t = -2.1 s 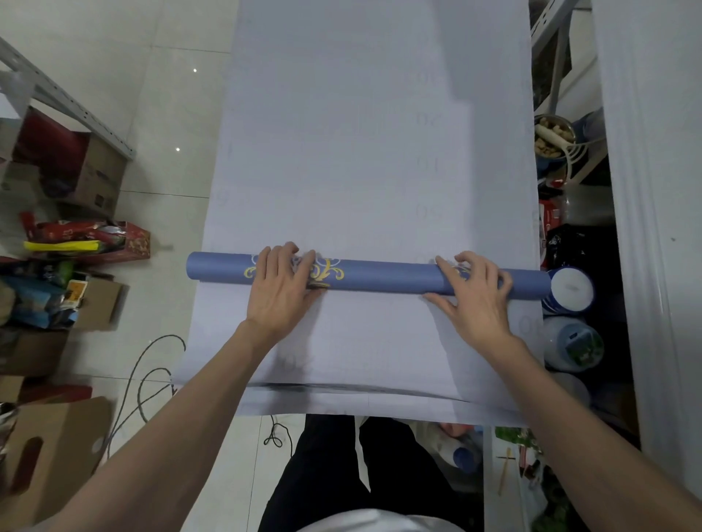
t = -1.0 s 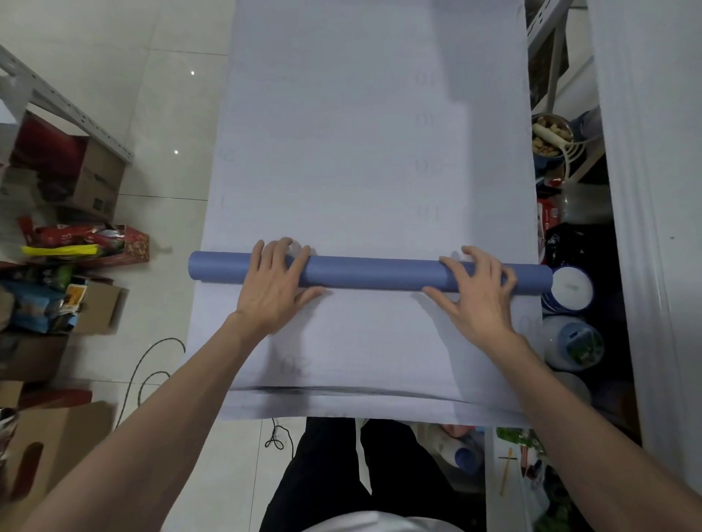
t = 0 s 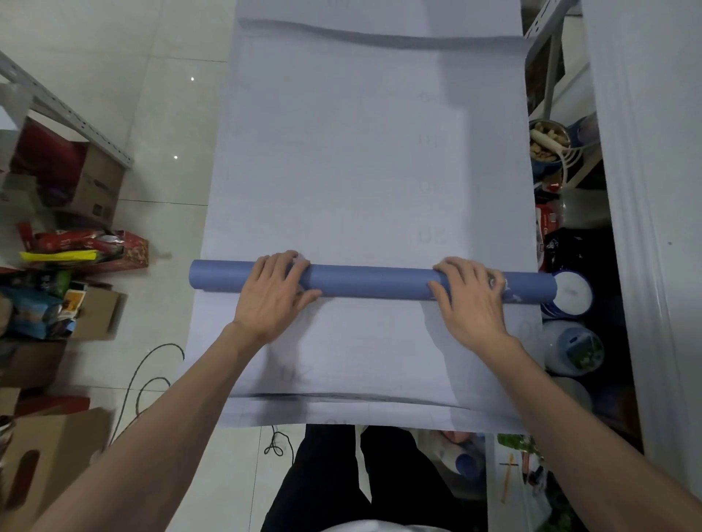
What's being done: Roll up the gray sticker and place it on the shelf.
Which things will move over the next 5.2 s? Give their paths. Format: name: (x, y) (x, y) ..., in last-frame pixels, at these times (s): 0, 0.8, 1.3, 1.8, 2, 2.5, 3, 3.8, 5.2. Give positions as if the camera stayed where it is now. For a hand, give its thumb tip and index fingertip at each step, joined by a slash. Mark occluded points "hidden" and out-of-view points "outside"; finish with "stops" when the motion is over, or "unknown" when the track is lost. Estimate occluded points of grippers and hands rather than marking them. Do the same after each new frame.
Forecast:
blue sticker sheet with gold ornaments: (372, 282) (375, 282) (375, 283) (371, 284) (371, 284) (371, 281) (371, 278) (374, 271) (513, 283)
left hand: (314, 286)/(299, 266) (314, 287)/(298, 266) (316, 285)/(298, 268) (316, 287)/(298, 268) (321, 288)/(299, 263) (318, 286)/(298, 262) (317, 285)/(301, 251) (317, 279)/(300, 253) (409, 211)/(438, 196)
right hand: (434, 282)/(443, 270) (421, 295)/(443, 270) (426, 291)/(448, 274) (425, 292)/(445, 277) (422, 296)/(445, 274) (431, 284)/(448, 272) (424, 296)/(447, 270) (430, 289)/(452, 261) (609, 402)/(636, 374)

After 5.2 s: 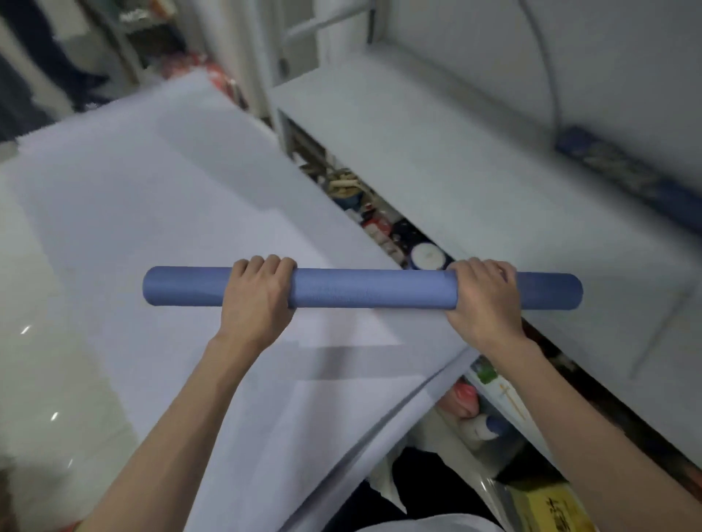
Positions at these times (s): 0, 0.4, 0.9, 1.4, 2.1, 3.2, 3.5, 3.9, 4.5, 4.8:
blue sticker sheet with gold ornaments: (363, 289) (587, 286) (674, 238) outside hidden hidden hidden hidden hidden hidden
gray sticker sheet with gold ornaments: (225, 236) (225, 236) (225, 236) (225, 236) (248, 297) (339, 412) (331, 395) (324, 388) (311, 366) (309, 363)
left hand: (274, 300)/(281, 279) (502, 255)/(522, 233) (592, 219)/(608, 192) (604, 201)/(590, 186) (346, 438)/(331, 433) (309, 444)/(296, 432) (292, 427)/(285, 427) (290, 423)/(273, 412) (279, 402)/(256, 385) (270, 397)/(260, 390)
right hand: (462, 304)/(457, 280) (667, 364)/outside outside outside (397, 404)/(393, 396) (382, 379)/(372, 364) (361, 355)/(362, 350) (363, 362)/(357, 339) (351, 338)/(350, 318) (349, 330)/(348, 319)

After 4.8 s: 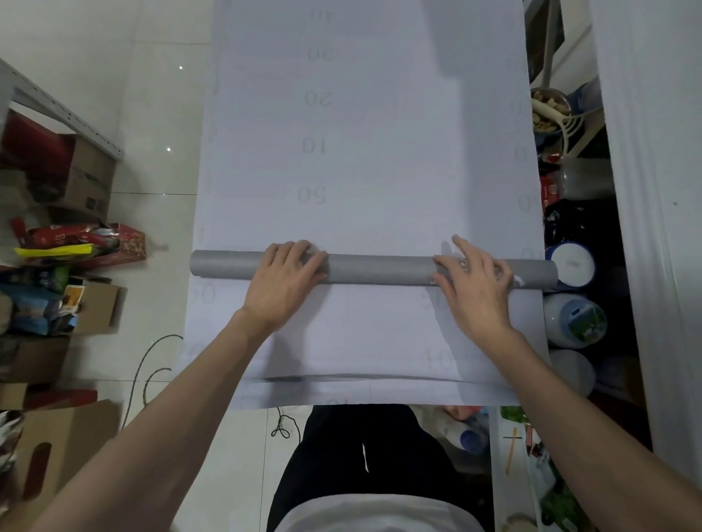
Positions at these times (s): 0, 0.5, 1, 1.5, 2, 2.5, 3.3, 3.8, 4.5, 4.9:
gray sticker sheet with gold ornaments: (374, 270) (376, 265) (372, 266) (372, 266) (372, 264) (371, 259) (367, 260) (367, 256) stops
left hand: (320, 269)/(314, 255) (323, 257)/(316, 249) (326, 273)/(309, 254) (326, 275)/(310, 248) (328, 268)/(307, 250) (320, 255)/(309, 245) (327, 264)/(305, 241) (324, 252)/(309, 242) (324, 251)/(306, 238) (323, 253)/(306, 237)
right hand: (437, 273)/(443, 261) (443, 268)/(448, 258) (437, 275)/(449, 256) (434, 281)/(449, 254) (435, 270)/(452, 249) (443, 260)/(452, 248) (434, 259)/(451, 248) (440, 259)/(455, 242) (438, 251)/(453, 236) (442, 250)/(454, 237)

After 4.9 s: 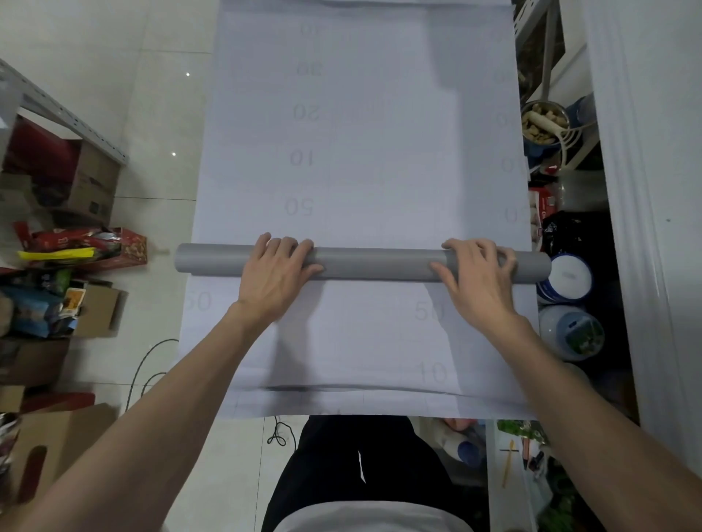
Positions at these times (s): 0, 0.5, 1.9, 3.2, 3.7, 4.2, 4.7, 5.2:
gray sticker sheet with gold ornaments: (363, 263) (364, 260) (361, 276) (368, 277) (373, 271) (369, 269) (368, 270) (367, 259)
left hand: (318, 263)/(302, 246) (321, 262)/(302, 246) (316, 279)/(298, 261) (320, 286)/(306, 264) (328, 279)/(307, 254) (327, 283)/(304, 252) (322, 278)/(301, 257) (289, 278)/(296, 254)
right hand: (436, 261)/(450, 248) (427, 271)/(447, 248) (427, 279)/(440, 262) (417, 290)/(442, 253) (424, 277)/(444, 247) (421, 284)/(443, 253) (422, 276)/(442, 255) (440, 272)/(443, 250)

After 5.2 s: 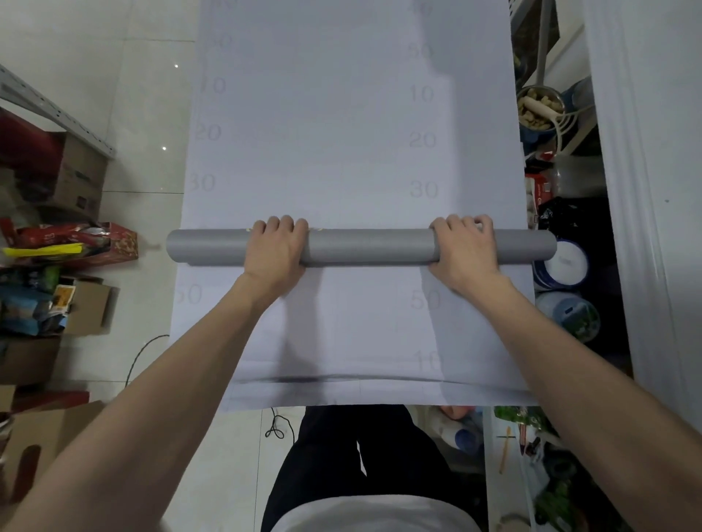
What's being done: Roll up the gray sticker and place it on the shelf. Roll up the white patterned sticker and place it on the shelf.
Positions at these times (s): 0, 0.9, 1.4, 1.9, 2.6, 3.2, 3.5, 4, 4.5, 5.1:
gray sticker sheet with gold ornaments: (362, 247) (573, 310) outside outside outside hidden hidden hidden hidden hidden
gray sticker sheet with gold ornaments: (355, 159) (355, 159) (355, 159) (355, 159) (355, 159) (355, 181) (352, 184) (364, 323) (363, 302) (362, 280)
left hand: (282, 268)/(289, 244) (496, 224)/(526, 214) outside outside (375, 331)/(369, 320) (303, 374)/(295, 365) (292, 346)/(291, 352) (300, 334)/(302, 318) (310, 314)/(300, 293) (316, 286)/(300, 260)
right hand: (436, 260)/(439, 236) (635, 440)/(678, 427) outside outside (449, 390)/(452, 376) (415, 362)/(414, 370) (409, 359)/(409, 366) (406, 332)/(409, 314) (412, 299)/(415, 296) (409, 292)/(424, 270)

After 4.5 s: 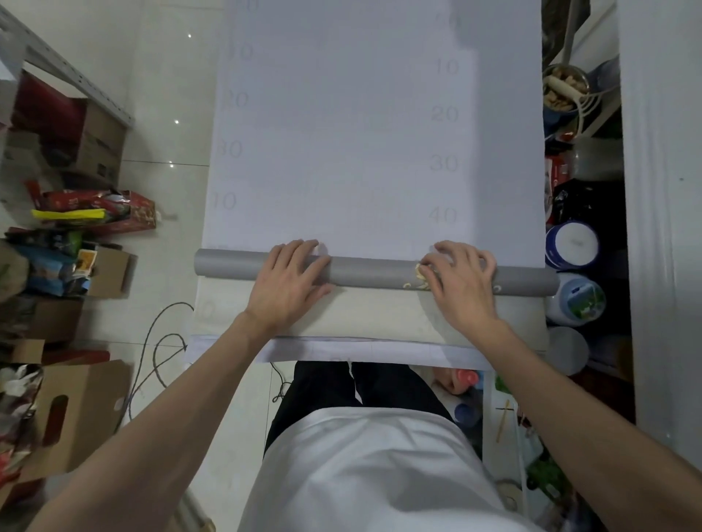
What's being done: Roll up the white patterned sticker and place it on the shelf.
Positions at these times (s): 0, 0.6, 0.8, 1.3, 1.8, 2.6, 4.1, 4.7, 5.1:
gray sticker sheet with gold ornaments: (376, 273) (376, 251) (377, 252) (377, 243) (376, 248) (376, 244) (381, 238) stops
left hand: (328, 278)/(319, 258) (334, 253)/(320, 227) (333, 248)/(320, 222) (330, 240)/(319, 216) (329, 237)/(315, 229) (328, 244)/(316, 223) (337, 238)/(318, 217) stops
right hand: (425, 268)/(427, 266) (422, 262)/(438, 242) (432, 257)/(445, 241) (437, 247)/(447, 230) (438, 250)/(452, 237) (437, 252)/(456, 236) (433, 244)/(453, 223) stops

